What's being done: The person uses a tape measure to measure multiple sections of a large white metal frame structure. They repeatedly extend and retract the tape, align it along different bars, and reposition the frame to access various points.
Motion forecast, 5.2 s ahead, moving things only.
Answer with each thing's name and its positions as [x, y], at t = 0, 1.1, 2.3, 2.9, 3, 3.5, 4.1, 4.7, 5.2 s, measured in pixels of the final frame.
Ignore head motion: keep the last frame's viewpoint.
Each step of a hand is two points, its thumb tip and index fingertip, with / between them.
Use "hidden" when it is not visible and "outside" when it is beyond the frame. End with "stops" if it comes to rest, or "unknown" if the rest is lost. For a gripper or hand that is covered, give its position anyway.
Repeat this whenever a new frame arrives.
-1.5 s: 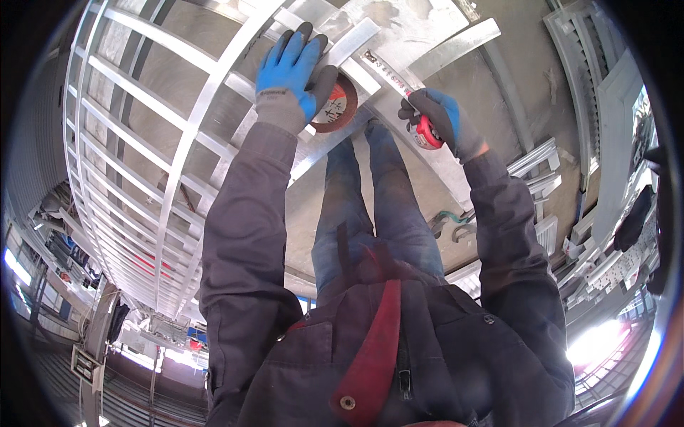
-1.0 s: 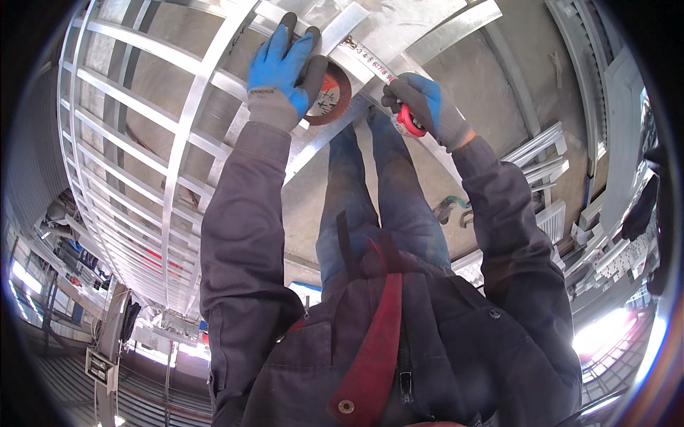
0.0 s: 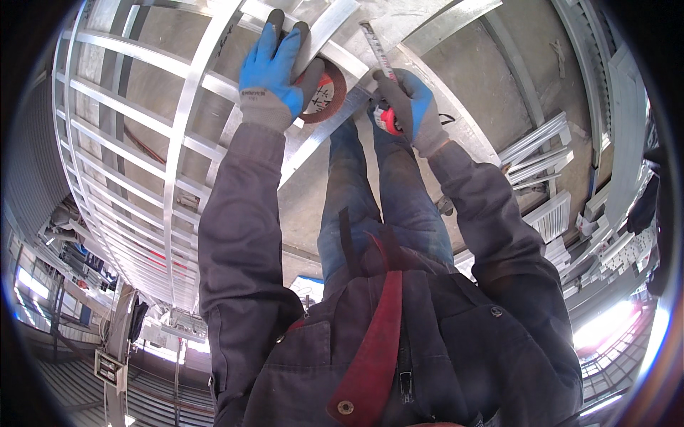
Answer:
red tape measure: [389, 120] [374, 104] [414, 114] [406, 113] [407, 117] [431, 142] [408, 134] [380, 222] [297, 330]
left hand: [317, 61]/[307, 28] [321, 61]/[312, 28] [319, 62]/[314, 27] [320, 62]/[313, 27] [319, 63]/[311, 30] [331, 95]/[318, 56] [332, 229]/[303, 209] [321, 281]/[303, 266] [274, 331]/[267, 319]
right hand: [382, 79]/[378, 86] [366, 75]/[366, 63] [388, 91]/[370, 89] [388, 90]/[372, 84] [391, 82]/[375, 82] [419, 105]/[397, 104] [380, 104]/[364, 112] [338, 202]/[335, 209] [281, 333]/[290, 319]

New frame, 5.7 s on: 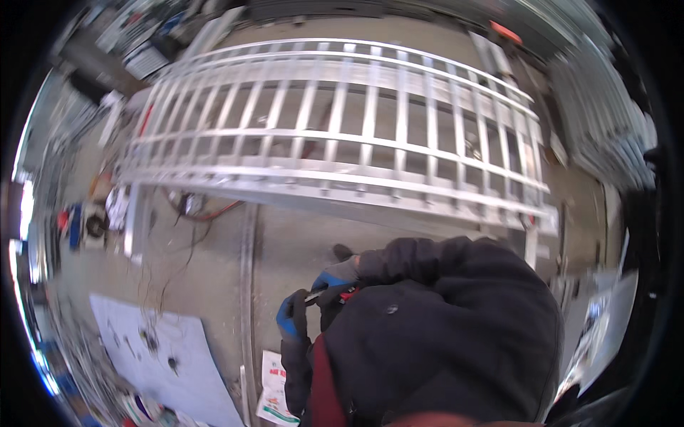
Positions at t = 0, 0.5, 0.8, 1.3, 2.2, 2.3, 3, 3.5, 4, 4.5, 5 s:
red tape measure: [346, 295] [255, 268] [225, 263] [160, 215] [142, 159] [139, 153] hidden hidden hidden hidden [131, 158]
square aluminium crossbar: [150, 107] [150, 107] [150, 107] [150, 107] [150, 107] [150, 107] [152, 123] [154, 122] [151, 119] [150, 124] [150, 128]
left hand: [304, 297]/[306, 293] [215, 276]/[207, 267] [191, 256]/[189, 247] [147, 225]/[147, 218] [135, 196]/[139, 196] [135, 191]/[139, 192] [131, 166]/[133, 176] [136, 167]/[136, 175] [137, 172]/[136, 174] [135, 165]/[138, 173] [131, 170]/[134, 174]
right hand: [321, 305]/[320, 301] [229, 272]/[232, 271] [199, 261]/[207, 265] [149, 214]/[149, 219] [137, 158]/[141, 151] [134, 153]/[137, 147] [136, 155]/[135, 151] [137, 154]/[137, 151] [137, 153]/[135, 152] [137, 157]/[135, 156] [128, 162]/[133, 162]

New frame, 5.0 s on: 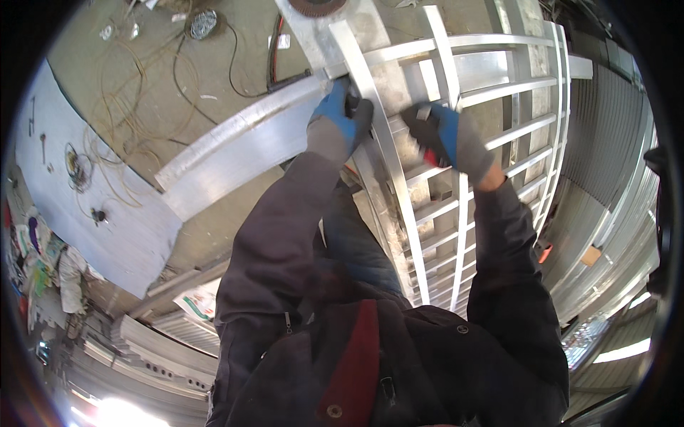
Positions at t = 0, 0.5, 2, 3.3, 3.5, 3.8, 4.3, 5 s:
red tape measure: [433, 156] [389, 269] [333, 304] [231, 243] [222, 247] [185, 219] [191, 186] [178, 192]
left hand: [373, 104]/[355, 96] [375, 255]/[381, 231] [348, 241]/[354, 218] [252, 223]/[254, 225] [232, 228]/[238, 225] [194, 206]/[193, 200] [196, 170]/[195, 164] [188, 165]/[193, 167]
right hand: [412, 122]/[408, 126] [382, 242]/[362, 226] [344, 277]/[329, 265] [371, 168]/[344, 157] [334, 184]/[318, 175] [399, 77]/[399, 49] [382, 65]/[377, 42] [381, 63]/[374, 45]

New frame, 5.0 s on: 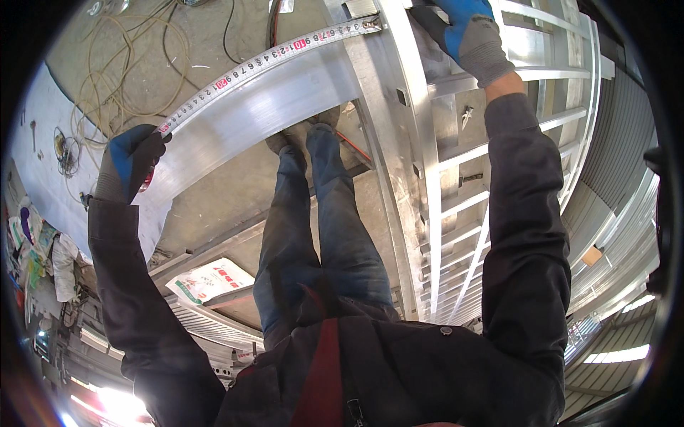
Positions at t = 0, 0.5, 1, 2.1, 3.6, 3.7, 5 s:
red tape measure: [147, 173] [150, 175] [251, 169] [394, 107] [153, 186] [153, 186] [148, 171]
left hand: [158, 138]/[166, 141] [159, 140]/[168, 143] [261, 161]/[273, 146] [396, 101]/[401, 88] [162, 152]/[169, 153] [163, 151]/[170, 153] [165, 131]/[171, 143]

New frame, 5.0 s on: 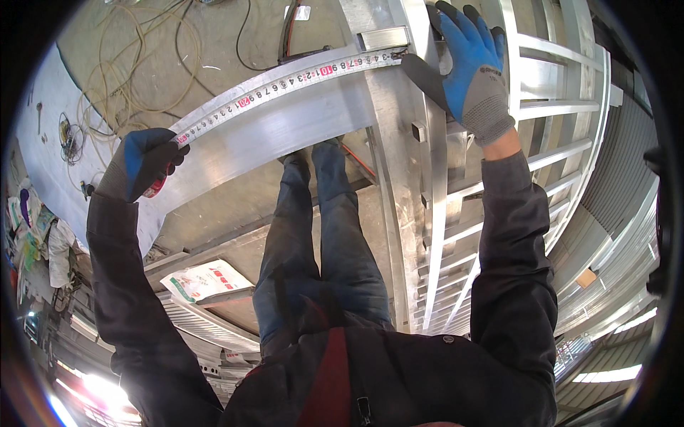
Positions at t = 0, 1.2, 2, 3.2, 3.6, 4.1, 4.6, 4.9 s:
red tape measure: [156, 181] [307, 174] [408, 120] [195, 216] [156, 208] [145, 190] stops
left hand: [176, 142]/[181, 154] [309, 163]/[323, 153] [412, 116]/[418, 101] [213, 188]/[225, 179] [174, 172]/[183, 178] [168, 155]/[180, 160] stops
right hand: [413, 63]/[438, 9] [447, 46]/[443, 18] [444, 45]/[439, 17] [448, 49]/[439, 10] [427, 57]/[433, 8] [426, 58]/[432, 9] [414, 60]/[434, 6] [414, 62]/[434, 6]

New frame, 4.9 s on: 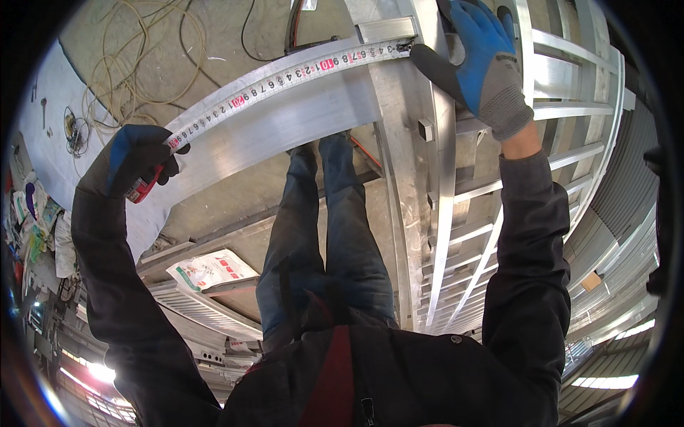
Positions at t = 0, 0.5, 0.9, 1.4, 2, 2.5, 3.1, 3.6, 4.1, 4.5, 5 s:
right hand: [421, 55]/outside [452, 29]/[447, 6] [450, 26]/[445, 10] [449, 25]/[446, 9] [449, 26]/[445, 9] [451, 34]/[446, 6] [428, 52]/outside stops

